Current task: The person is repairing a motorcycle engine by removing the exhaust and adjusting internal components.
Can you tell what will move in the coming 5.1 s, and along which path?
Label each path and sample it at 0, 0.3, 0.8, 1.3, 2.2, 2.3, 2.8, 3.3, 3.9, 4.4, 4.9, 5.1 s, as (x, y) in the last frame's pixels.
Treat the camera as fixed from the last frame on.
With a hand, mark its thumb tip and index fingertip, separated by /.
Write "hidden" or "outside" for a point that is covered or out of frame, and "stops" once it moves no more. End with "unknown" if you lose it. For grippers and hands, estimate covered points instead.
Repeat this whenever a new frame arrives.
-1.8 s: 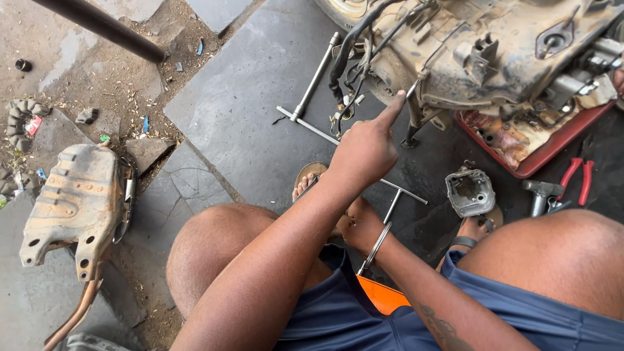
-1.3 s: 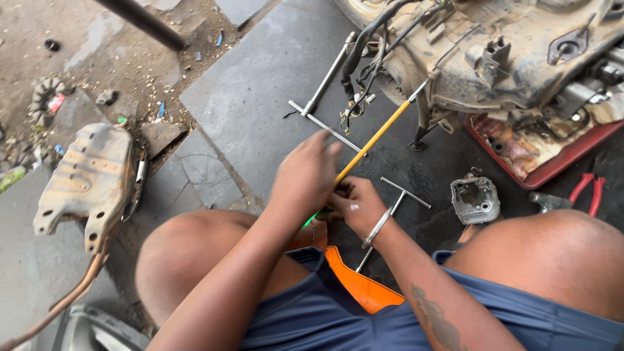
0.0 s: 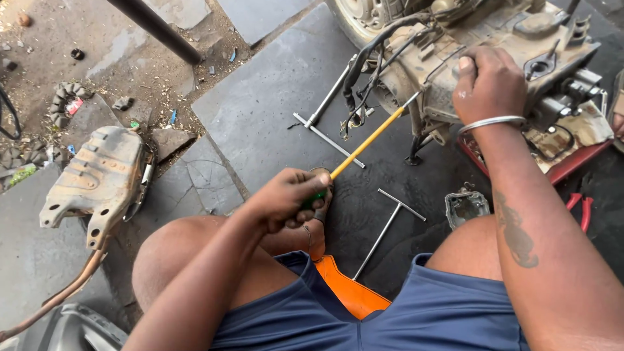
long yellow screwdriver with green handle: (355, 154) (350, 155) (342, 147) (342, 160) (344, 149) (341, 152) (341, 149) (335, 150) (329, 147) (330, 147) (331, 153) (335, 151)
left hand: (328, 176)/(324, 197) (334, 188)/(316, 182) (324, 174)/(311, 169) (317, 176)/(326, 190) (319, 189)/(290, 179) (306, 182)/(291, 180) (301, 190)/(288, 178) (301, 194)/(281, 179) (291, 180)/(273, 174) (288, 180)/(266, 174) (292, 177)/(274, 185) (292, 185)/(279, 182)
right hand: (470, 63)/(466, 61) (474, 61)/(470, 54) (461, 72)/(464, 52) (341, 149)/(333, 151) (339, 141)/(335, 146) (337, 142)/(336, 149) (334, 140)/(332, 144) (330, 140)/(328, 148) (327, 137)/(326, 148) (322, 140)/(322, 150) (320, 149)/(322, 153) (325, 147)/(325, 152)

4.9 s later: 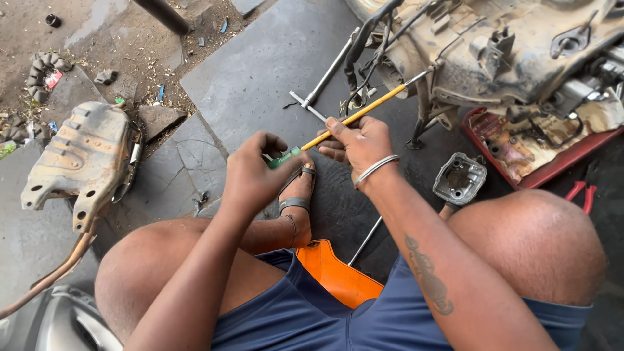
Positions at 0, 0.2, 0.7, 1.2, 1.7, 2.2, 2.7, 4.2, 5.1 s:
long yellow screwdriver with green handle: (343, 124) (348, 121) (351, 122) (363, 117) (391, 133) (376, 167) (376, 152) stops
left hand: (301, 148)/(281, 157) (300, 157)/(287, 155) (310, 159)/(298, 160) (311, 143)/(302, 142) (467, 81)/(460, 61) (424, 70)/(418, 82) (353, 175)/(331, 178) (357, 185)/(335, 176) (355, 185)/(331, 174)
right hand: (332, 119)/(333, 123) (337, 116)/(337, 123) (344, 114)/(342, 119) (357, 115)/(353, 113) (365, 119)/(364, 133) (370, 160)/(372, 162) (380, 143)/(379, 142) stops

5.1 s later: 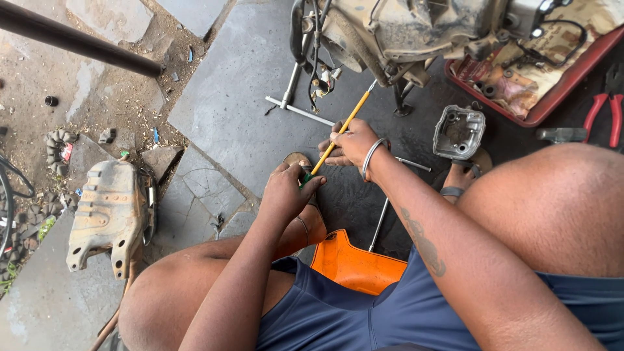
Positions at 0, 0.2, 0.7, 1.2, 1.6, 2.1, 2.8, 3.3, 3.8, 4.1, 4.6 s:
long yellow screwdriver with green handle: (336, 138) (337, 136) (335, 136) (332, 134) (326, 140) (323, 137) (322, 140) (325, 134) (318, 146) stops
left hand: (326, 181)/(302, 178) (326, 182)/(303, 178) (326, 181)/(301, 180) (314, 171)/(296, 180) (302, 157)/(293, 193) (285, 161)/(288, 193) (286, 161)/(288, 194) (290, 182)/(292, 189) (230, 162)/(263, 177) (216, 169)/(253, 182) (219, 168)/(256, 176)
right hand: (333, 134)/(332, 132) (332, 134)/(331, 132) (332, 133)/(331, 132) (328, 129)/(328, 129) (307, 150)/(306, 147) (305, 148)/(306, 149) (306, 148)/(304, 148) (312, 151)/(324, 151) (279, 192)/(283, 189) (270, 193)/(275, 192) (268, 193)/(276, 191)

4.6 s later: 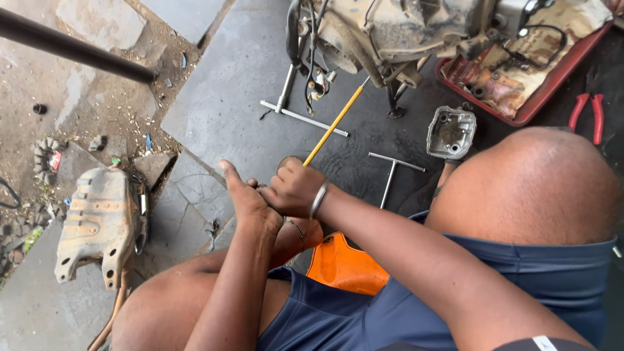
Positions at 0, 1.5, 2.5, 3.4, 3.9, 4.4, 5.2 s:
long yellow screwdriver with green handle: (320, 145) (316, 147) (305, 148) (310, 158) (316, 155) (311, 151) (308, 147)
left hand: (219, 164)/(254, 174) (215, 159)/(248, 179) (206, 168)/(237, 187) (215, 171)/(246, 185) (239, 165)/(263, 185) (233, 165)/(260, 174) (236, 154)/(251, 171)
right hand: (268, 189)/(275, 188) (265, 194)/(267, 190) (259, 201)/(256, 194) (265, 199)/(275, 199) (275, 197)/(282, 198) (267, 196)/(269, 193) (271, 174)/(275, 173)

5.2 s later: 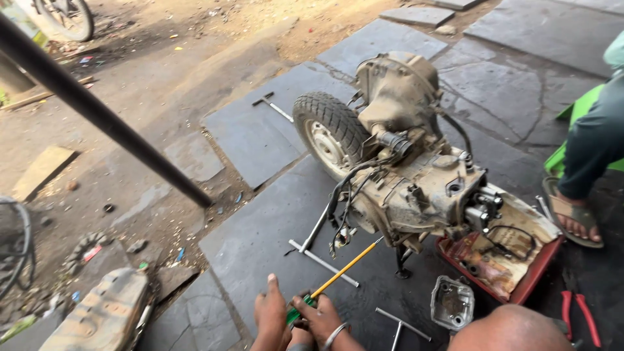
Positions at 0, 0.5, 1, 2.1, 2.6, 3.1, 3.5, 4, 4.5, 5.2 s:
long yellow screwdriver with green handle: (330, 282) (327, 281) (334, 281) (336, 284) (328, 288) (329, 285) (340, 275) (328, 287) (316, 299) (332, 302)
left hand: (269, 274)/(271, 295) (270, 275)/(272, 293) (277, 279)/(278, 298) (276, 288)/(275, 307) (277, 284)/(279, 302) (289, 286)/(278, 305) (350, 249)/(342, 255) (376, 252)/(367, 248) (379, 244)/(370, 245) (365, 246)/(369, 250)
right hand: (297, 297)/(298, 298) (296, 301)/(293, 304) (302, 297)/(303, 306) (303, 300)/(309, 311) (302, 306)/(298, 305) (318, 287)/(313, 289) (318, 289)/(317, 291) (311, 296)/(311, 297) (310, 294)/(307, 299) (321, 310)/(325, 312)

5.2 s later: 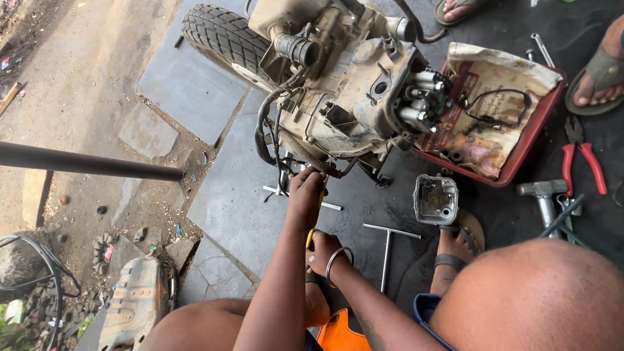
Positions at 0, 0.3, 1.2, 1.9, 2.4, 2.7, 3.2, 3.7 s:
long yellow screwdriver with green handle: (310, 237) (308, 243) (344, 242) (375, 222) (346, 216) (340, 211) (372, 256) (374, 265)
left hand: (321, 173)/(329, 174) (312, 174)/(315, 177) (438, 159)/(421, 145) (403, 138)/(405, 133) (387, 140)/(387, 141) (398, 123)/(372, 99) (371, 126)/(373, 89) (340, 130)/(337, 93)
right hand: (299, 250)/(307, 248) (302, 261)/(310, 256) (388, 267)/(386, 260) (380, 248)/(375, 241) (357, 254)/(356, 243) (343, 249)/(347, 228) (372, 272)/(377, 263) (377, 276)/(383, 269)

